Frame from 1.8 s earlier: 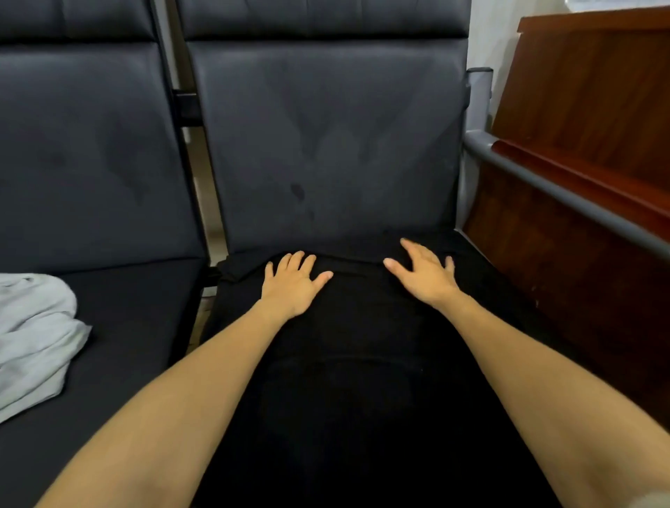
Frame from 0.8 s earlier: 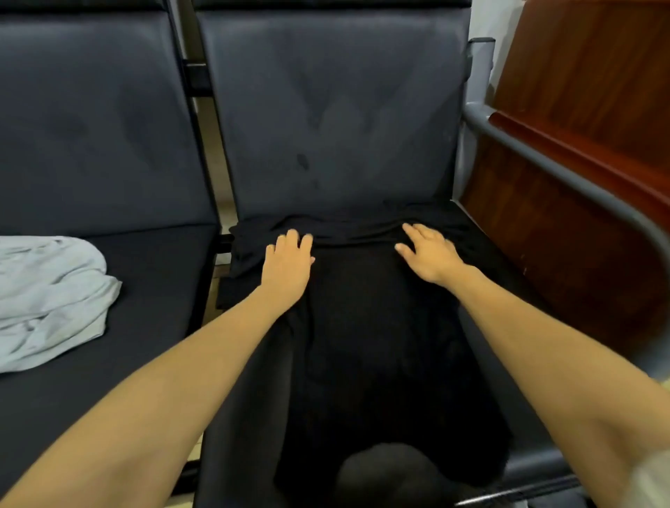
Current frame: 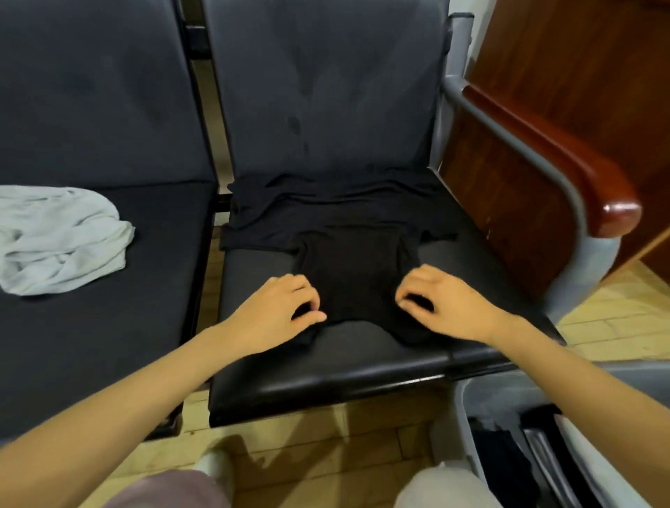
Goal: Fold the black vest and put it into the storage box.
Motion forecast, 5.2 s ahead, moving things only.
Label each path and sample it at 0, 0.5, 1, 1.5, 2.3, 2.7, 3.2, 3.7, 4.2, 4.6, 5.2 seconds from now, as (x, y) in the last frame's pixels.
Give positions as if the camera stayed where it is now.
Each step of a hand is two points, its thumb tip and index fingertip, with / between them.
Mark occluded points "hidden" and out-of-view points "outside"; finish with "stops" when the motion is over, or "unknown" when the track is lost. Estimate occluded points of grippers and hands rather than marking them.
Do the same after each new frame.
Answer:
black vest: (351, 246) (351, 262) (396, 444) (353, 262) (357, 264) (371, 311) (352, 310) (359, 312) (368, 307) (361, 307) (359, 299)
left hand: (325, 316)/(319, 308) (295, 325)/(301, 316) (298, 372)/(309, 387) (273, 109)/(273, 112) (345, 258)/(327, 236) (342, 289)/(332, 272) (298, 218)/(293, 219) (324, 240)/(311, 229) (282, 308)/(266, 275) (241, 352)/(220, 353) (227, 357)/(202, 339)
right hand: (399, 302)/(399, 303) (448, 324)/(432, 312) (555, 360)/(539, 370) (419, 113)/(409, 110) (355, 245)/(364, 226) (378, 272)/(383, 254) (380, 212)/(382, 213) (393, 205)/(398, 200) (338, 288)/(344, 265) (275, 291)/(275, 276) (232, 263)/(235, 246)

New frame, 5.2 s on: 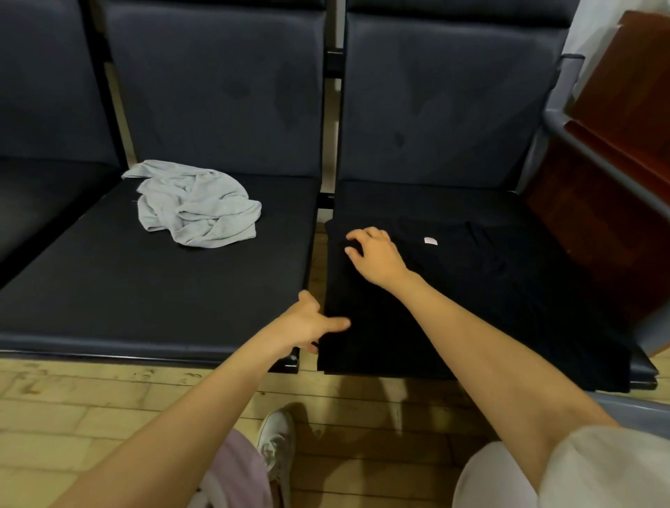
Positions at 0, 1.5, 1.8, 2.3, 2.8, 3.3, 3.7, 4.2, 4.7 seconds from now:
black vest: (461, 293) (468, 291) (451, 286) (465, 286) (474, 280) (439, 282) (441, 290) (450, 304) (438, 274)
left hand: (345, 319)/(319, 303) (407, 308)/(393, 280) (391, 289)/(377, 269) (541, 386)/(534, 348) (548, 308)/(545, 288) (440, 325)/(431, 309) (387, 369)/(397, 339) (385, 332)/(391, 326) (381, 219)/(355, 220)
right hand: (348, 246)/(349, 234) (394, 251)/(393, 233) (404, 242)/(402, 224) (499, 251)/(504, 235) (503, 229)/(505, 216) (422, 243)/(420, 229) (478, 356)/(466, 337) (504, 346)/(487, 334) (485, 230)/(495, 215)

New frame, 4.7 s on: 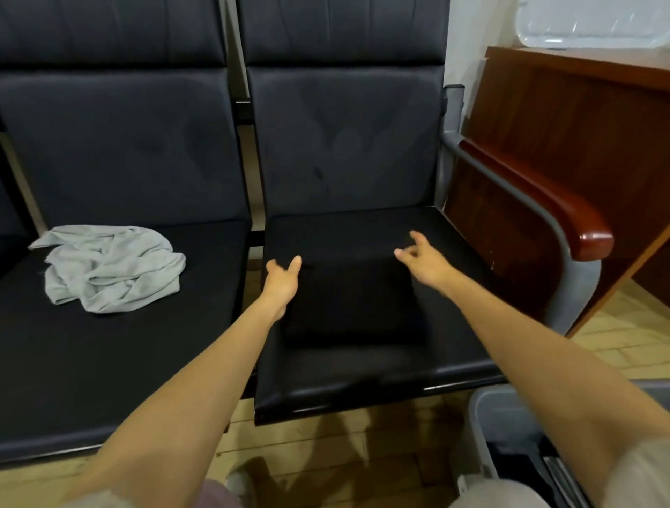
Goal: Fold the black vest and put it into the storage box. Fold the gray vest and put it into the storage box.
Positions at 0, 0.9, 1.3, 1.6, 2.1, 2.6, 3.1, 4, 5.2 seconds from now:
black vest: (351, 302) (385, 332) (437, 368) (608, 448) outside outside outside hidden hidden
gray vest: (111, 267) (111, 267) (111, 267) (111, 267) (111, 267) (111, 267) (111, 267) (111, 267) (322, 310)
left hand: (298, 255)/(278, 258) (338, 320)/(323, 292) (381, 338)/(357, 325) (520, 382)/(511, 350) (537, 466)/(554, 478) (533, 485)/(536, 468) (479, 404)/(480, 388) (110, 309)/(102, 285) (287, 340)/(285, 342)
right hand: (396, 249)/(406, 234) (410, 319)/(411, 297) (469, 353)/(473, 336) (621, 455)/(630, 435) outside outside (536, 432)/(534, 398) (176, 295)/(173, 274) (389, 242)/(402, 229)

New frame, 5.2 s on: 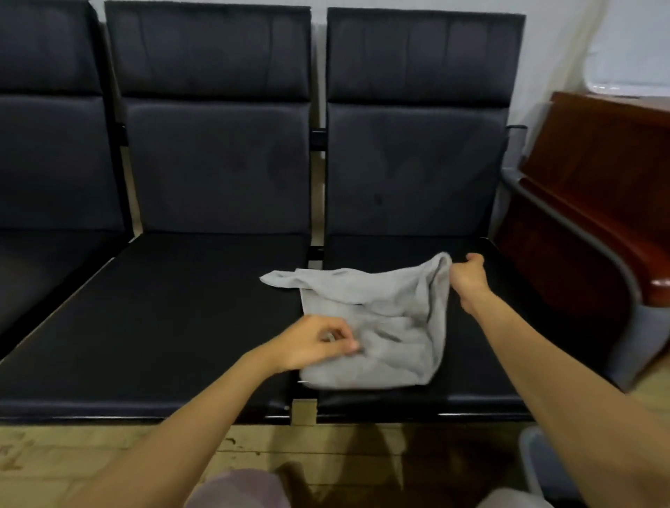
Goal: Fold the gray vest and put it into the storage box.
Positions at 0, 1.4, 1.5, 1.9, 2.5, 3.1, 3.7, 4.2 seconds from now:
gray vest: (377, 325) (388, 373) (389, 373) (398, 369) (391, 380) (393, 383) (399, 376) (394, 369)
left hand: (359, 345)/(356, 346) (333, 312)/(334, 317) (335, 298)/(335, 305) (387, 312)/(391, 280) (358, 299)/(348, 285) (356, 300)/(340, 282) (399, 333)/(382, 300) (399, 301)/(388, 279)
right hand: (449, 268)/(461, 256) (462, 298)/(456, 307) (473, 278)/(466, 286) (428, 281)/(436, 260) (429, 317)/(439, 303) (429, 315)/(442, 302) (427, 310)/(442, 294) (446, 311)/(452, 293)

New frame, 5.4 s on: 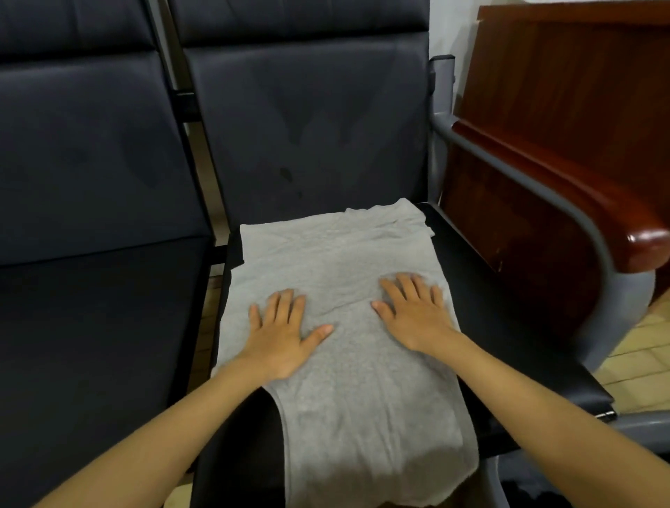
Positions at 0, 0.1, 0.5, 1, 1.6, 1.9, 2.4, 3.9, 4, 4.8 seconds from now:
gray vest: (348, 340) (348, 328) (344, 305) (347, 301) (349, 317) (349, 318) (350, 320) (347, 311) (349, 315) outside
left hand: (329, 324)/(303, 293) (319, 308)/(298, 278) (303, 260)/(299, 243) (355, 333)/(345, 300) (366, 328)/(345, 324) (386, 312)/(374, 286) (340, 299)/(328, 277) (300, 456)/(296, 420) (299, 432)/(294, 415) (238, 443)/(262, 445)
right hand: (375, 301)/(383, 278) (374, 287)/(378, 267) (373, 242)/(373, 234) (410, 258)/(421, 257) (438, 257)/(455, 253) (438, 262)/(439, 253) (440, 269)/(442, 262) (448, 424)/(430, 393) (455, 420)/(434, 390) (632, 404)/(594, 385)

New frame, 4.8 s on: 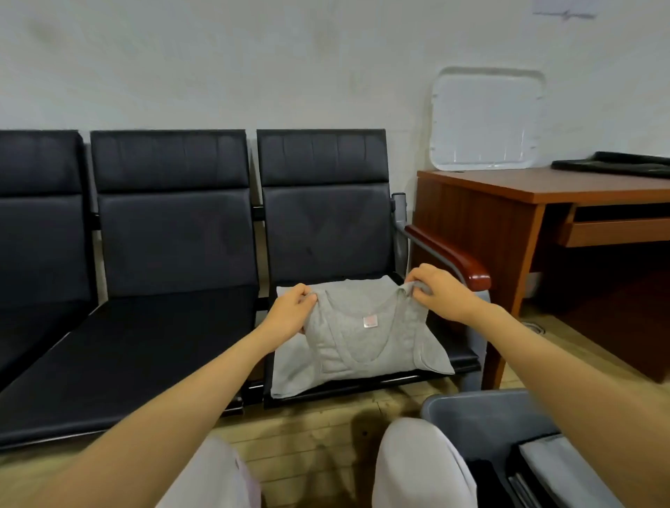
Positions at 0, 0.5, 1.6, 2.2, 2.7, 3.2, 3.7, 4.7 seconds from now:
gray vest: (358, 340) (345, 313) (348, 344) (350, 334) (349, 334) (346, 332) (349, 332) (361, 344)
left hand: (314, 292)/(317, 301) (306, 240)/(310, 244) (322, 323)/(320, 311) (285, 360)/(276, 355) (301, 367)/(275, 375) (277, 371)/(271, 361) (301, 342)/(296, 341) (429, 380)/(426, 356)
right hand: (412, 288)/(406, 287) (368, 239)/(366, 241) (351, 317)/(355, 307) (326, 339)/(328, 328) (326, 341)/(328, 330) (262, 318)/(264, 313) (305, 290)/(303, 281) (397, 307)/(393, 300)

